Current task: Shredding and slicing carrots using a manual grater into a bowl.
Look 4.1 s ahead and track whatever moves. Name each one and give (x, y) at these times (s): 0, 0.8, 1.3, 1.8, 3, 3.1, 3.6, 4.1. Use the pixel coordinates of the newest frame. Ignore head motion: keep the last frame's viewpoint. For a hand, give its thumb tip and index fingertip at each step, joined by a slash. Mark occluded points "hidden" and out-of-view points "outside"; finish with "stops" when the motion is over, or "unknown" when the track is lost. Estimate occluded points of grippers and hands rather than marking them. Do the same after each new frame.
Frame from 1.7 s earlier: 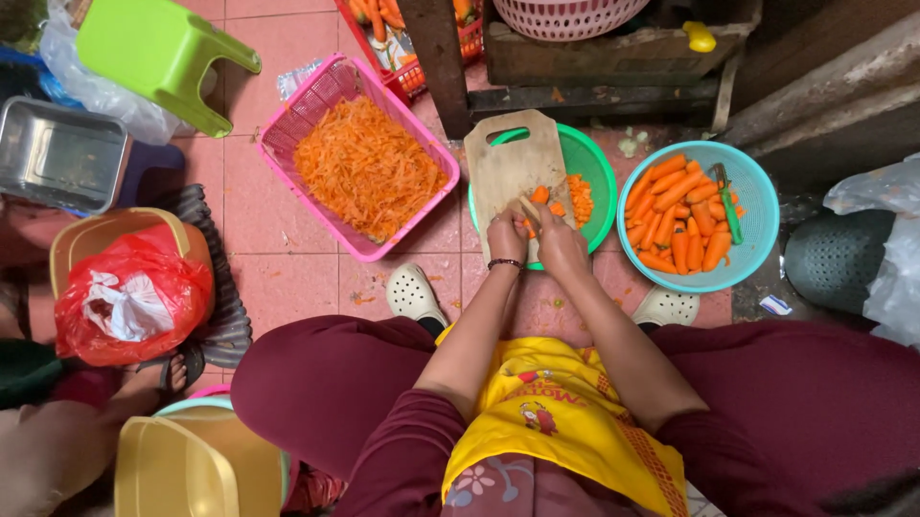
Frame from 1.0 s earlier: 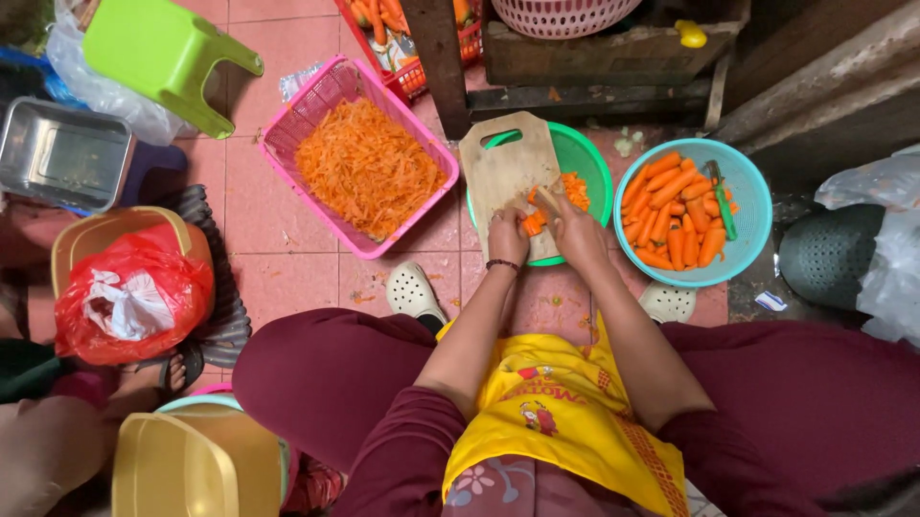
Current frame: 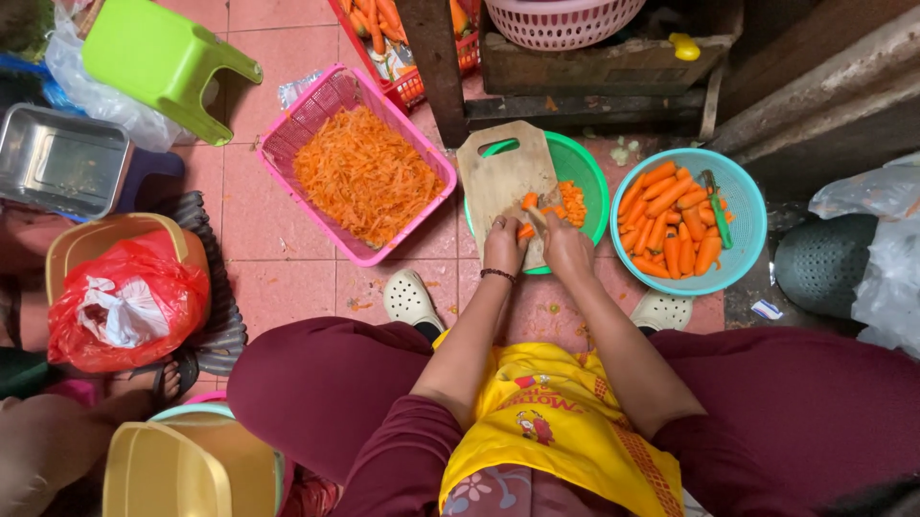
crinkle cutter with wooden handle: (535, 218) (529, 219) (532, 216) (527, 218) (527, 223) (532, 224) (576, 214) (552, 210)
carrot piece: (526, 231) (529, 231) (528, 229) (528, 232) hidden hidden (556, 212) (529, 229)
left hand: (529, 238)/(519, 230) (527, 234)/(526, 230) (526, 236)/(523, 233) (525, 234)/(523, 231) (524, 234)/(520, 235) (527, 236)/(520, 236) (552, 218)/(552, 206) (525, 228)/(521, 222)
right hand: (551, 233)/(549, 224) (547, 235)/(541, 222) (546, 231)/(544, 218) (545, 234)/(536, 218) (542, 239)/(536, 227) (543, 237)/(540, 224) (579, 217)/(591, 205) (556, 226)/(562, 210)

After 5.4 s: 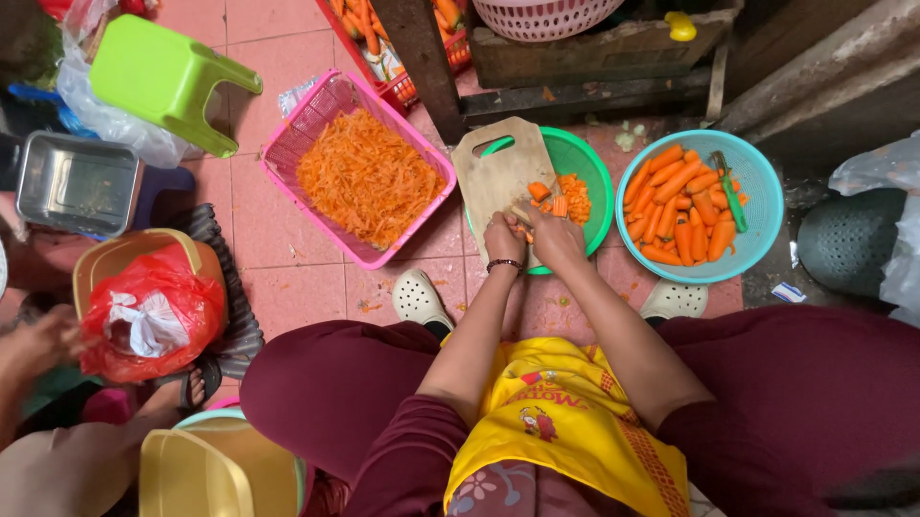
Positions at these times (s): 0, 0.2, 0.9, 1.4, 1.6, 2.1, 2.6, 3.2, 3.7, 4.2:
wooden cutting board: (507, 185) (507, 185) (507, 185) (507, 185) (507, 185) (507, 185) (530, 179) (522, 165) (471, 210) (488, 207)
crinkle cutter with wooden handle: (522, 217) (520, 221) (558, 215) (536, 209) (533, 213) (532, 209) (537, 214) (542, 205) (549, 205) (509, 233)
left hand: (519, 231)/(512, 225) (520, 231)/(512, 224) (526, 233)/(534, 226) (533, 242)/(524, 224) (533, 238)/(525, 221) (535, 239)/(529, 224) (522, 246)/(522, 233) (503, 218)/(478, 191) (450, 231)/(433, 222) (466, 234)/(445, 224)
right hand: (539, 234)/(532, 219) (540, 236)/(532, 222) (566, 224)/(571, 208) (547, 230)/(546, 214) (544, 230)/(543, 215) (541, 233)/(544, 216) (547, 229)/(550, 222) (548, 220)/(551, 208) (556, 213)/(562, 203) (511, 211)/(515, 219)

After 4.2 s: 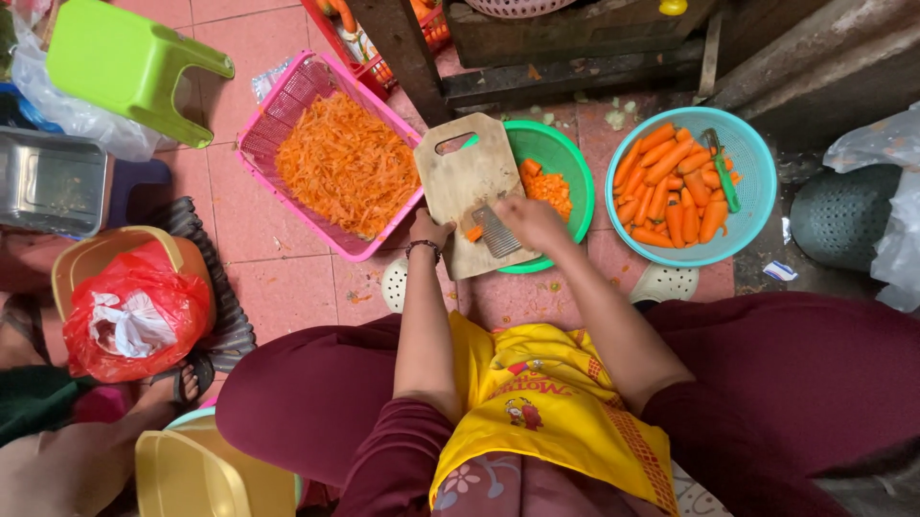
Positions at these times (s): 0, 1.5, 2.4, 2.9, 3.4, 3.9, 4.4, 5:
carrot piece: (474, 233) (474, 233) (487, 238) stops
left hand: (454, 224)/(432, 214) (452, 235)/(429, 213) (481, 229)/(486, 227) (490, 232)/(490, 227) (499, 244)/(493, 229) (506, 238)/(499, 222) stops
right hand: (499, 204)/(504, 211) (513, 208)/(518, 193) (511, 244)/(512, 218) (506, 240)/(508, 221) (507, 238)/(507, 224) (515, 229)/(517, 204) (511, 224)/(513, 214) (508, 229)/(507, 212)

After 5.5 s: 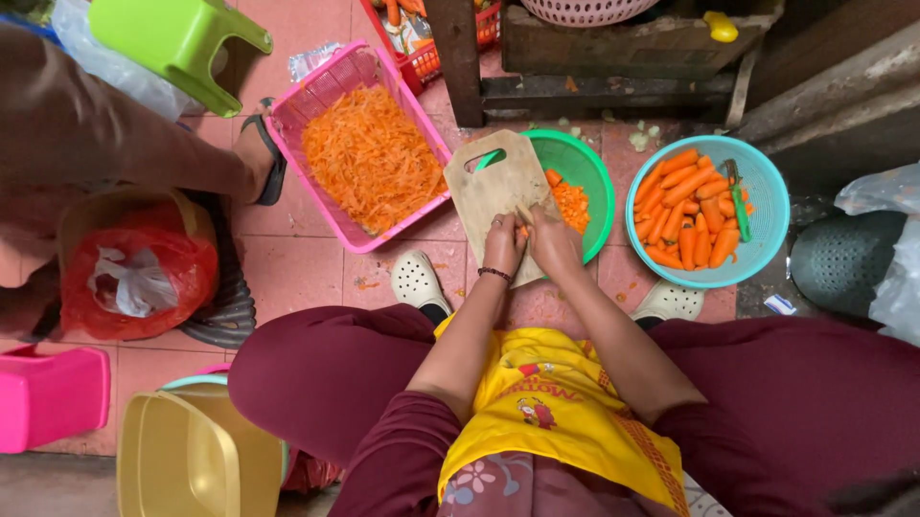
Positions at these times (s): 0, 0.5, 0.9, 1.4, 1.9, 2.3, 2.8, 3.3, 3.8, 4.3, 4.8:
crinkle cutter with wooden handle: (525, 215) (524, 231) (593, 191) (554, 182) (567, 184) (543, 231) (532, 210) (515, 214) (516, 217) (533, 212) (527, 214)
left hand: (525, 236)/(520, 225) (503, 225)/(507, 213) (488, 217)/(490, 205) (498, 212)/(466, 193) (494, 215)/(465, 197) (499, 216)/(493, 203) (516, 230)/(505, 218) (517, 229)/(509, 223) (512, 228)/(507, 225) (507, 226)/(509, 220) (519, 232)/(515, 221)
right hand: (531, 229)/(534, 213) (526, 230)/(533, 220) (594, 195)/(601, 189) (553, 189)/(555, 179) (563, 189)/(575, 180) (538, 233)/(541, 225) (527, 221)/(532, 205) (524, 227)/(523, 213) (523, 229)/(524, 217) (538, 220)/(546, 203) (534, 227)/(537, 210)

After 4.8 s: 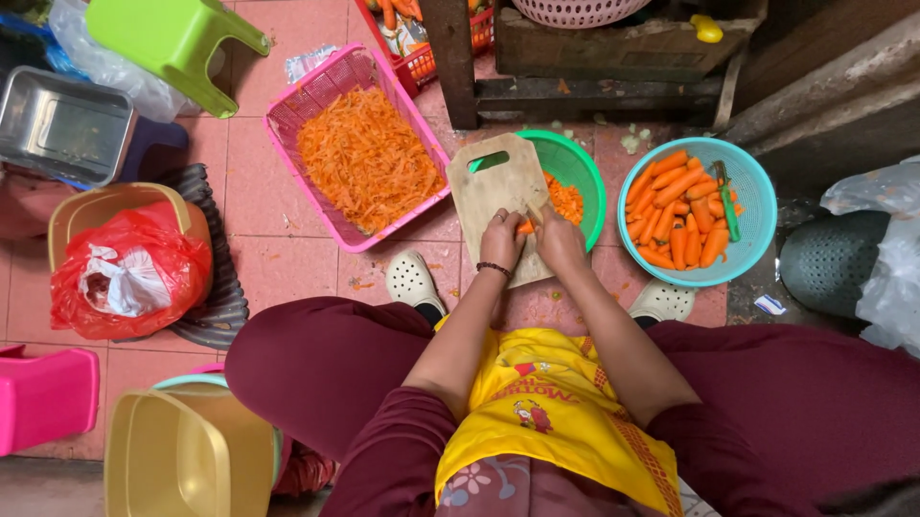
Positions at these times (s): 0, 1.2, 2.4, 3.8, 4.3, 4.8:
wooden cutting board: (503, 207) (503, 207) (521, 197) (509, 190) stops
crinkle cutter with wooden handle: (533, 217) (525, 221) (586, 163) (554, 205) (544, 205) (536, 201)
left hand: (524, 235)/(521, 224) (520, 233)/(516, 232) (491, 206)/(490, 199) (518, 212)/(522, 195) (531, 220)/(526, 208) (533, 224)/(528, 211)
right hand: (540, 230)/(543, 213) (531, 234)/(534, 220) (587, 177)/(588, 173) (550, 205)/(552, 192) (546, 225)/(550, 203) (544, 218)/(546, 204)

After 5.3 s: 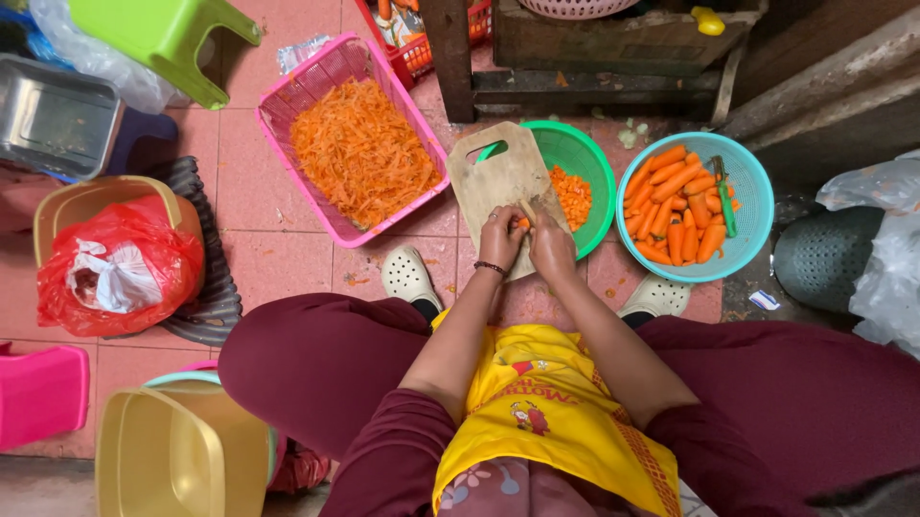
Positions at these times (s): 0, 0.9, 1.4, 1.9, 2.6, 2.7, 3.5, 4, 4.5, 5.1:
crinkle cutter with wooden handle: (528, 211) (520, 217) (518, 219) (546, 205) (530, 215) (524, 213) (519, 213) (515, 211) (515, 215) (564, 205)
left hand: (527, 230)/(522, 218) (517, 228)/(512, 225) (515, 229)/(510, 229) (512, 229)/(517, 217) (518, 233)/(516, 222) (520, 232)/(518, 222) (514, 228)/(512, 223) (512, 224)/(509, 222) (511, 225)/(508, 223) (541, 209)/(537, 209)
right hand: (535, 231)/(537, 225) (533, 233)/(526, 216) (534, 236)/(526, 219) (553, 216)/(555, 204) (538, 232)/(538, 219) (535, 231)/(534, 218) (532, 233)/(529, 214) (526, 231)/(524, 211) (523, 235)/(524, 215) (568, 208)/(575, 195)

